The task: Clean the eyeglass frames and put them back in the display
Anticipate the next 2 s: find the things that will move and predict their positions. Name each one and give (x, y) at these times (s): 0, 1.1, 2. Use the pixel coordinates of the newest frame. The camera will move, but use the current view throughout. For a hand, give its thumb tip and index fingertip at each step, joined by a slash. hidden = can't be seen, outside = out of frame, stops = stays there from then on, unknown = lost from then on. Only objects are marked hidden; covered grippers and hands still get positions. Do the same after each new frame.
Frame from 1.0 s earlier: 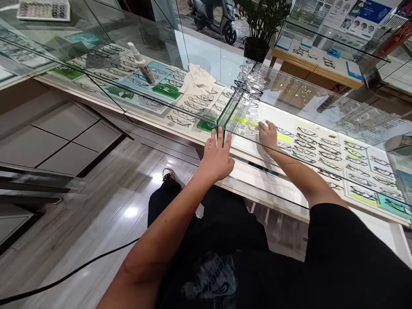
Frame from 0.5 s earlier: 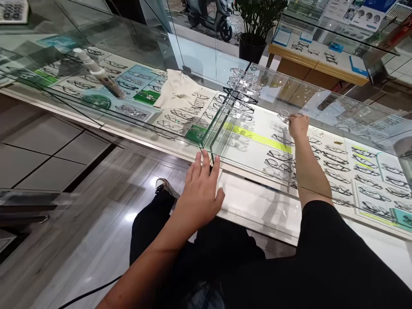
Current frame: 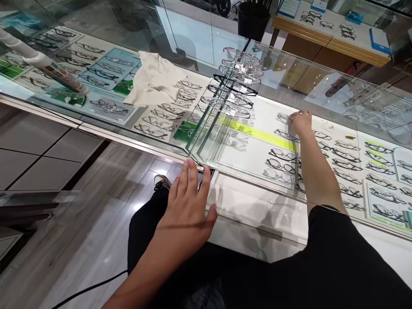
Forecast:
left hand: (210, 200)/(209, 167) (219, 204)/(209, 167) (220, 205)/(209, 168)
right hand: (291, 118)/(288, 122) (287, 131)/(290, 136) (288, 129)/(286, 127)

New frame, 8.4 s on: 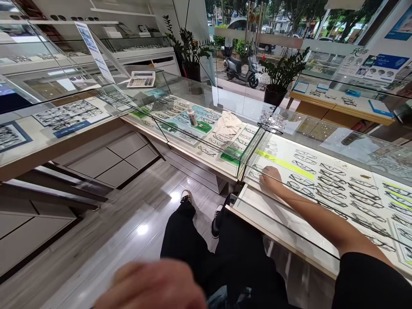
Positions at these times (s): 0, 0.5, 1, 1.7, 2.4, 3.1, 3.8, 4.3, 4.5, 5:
black-framed eyeglasses: (270, 129) (270, 129) (270, 129) (270, 129) (270, 129) (268, 137) (262, 153) (267, 177) (269, 163) (266, 161)
right hand: (262, 175)/(263, 175) (262, 176)/(262, 173) (261, 176)/(262, 178) (266, 172)/(265, 174) (252, 188)/(253, 192) unknown

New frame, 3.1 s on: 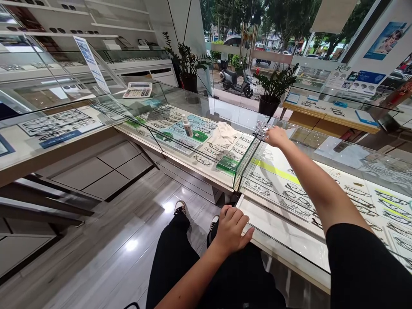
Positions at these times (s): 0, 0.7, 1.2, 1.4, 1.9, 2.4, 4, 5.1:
black-framed eyeglasses: (263, 148) (258, 164) (264, 187) (265, 172) stops

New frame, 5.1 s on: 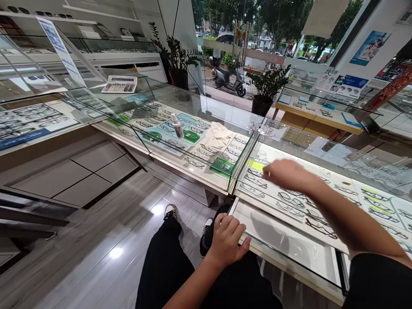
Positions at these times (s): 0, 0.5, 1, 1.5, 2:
transparent eyeglasses: (261, 126) (260, 125) (260, 127) (272, 134) (262, 219)
right hand: (265, 175)/(271, 182) (263, 131)/(263, 132) (262, 130)/(263, 131) (273, 137)/(273, 140) (269, 218)/(269, 226)

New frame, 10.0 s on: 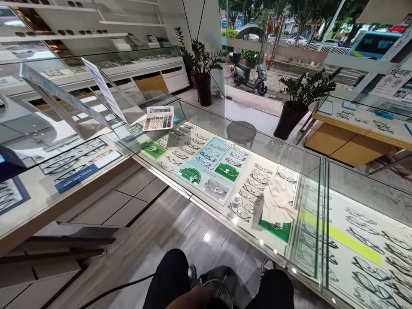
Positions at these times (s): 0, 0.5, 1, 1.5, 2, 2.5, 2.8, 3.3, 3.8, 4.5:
small spray bottle: (236, 203) (236, 203) (236, 203) (240, 189) (190, 164) (185, 159) (185, 157) (181, 152) stops
white cleaning cloth: (278, 203) (278, 203) (278, 203) (277, 196) (278, 194) (304, 207) (327, 222) (347, 236) stops

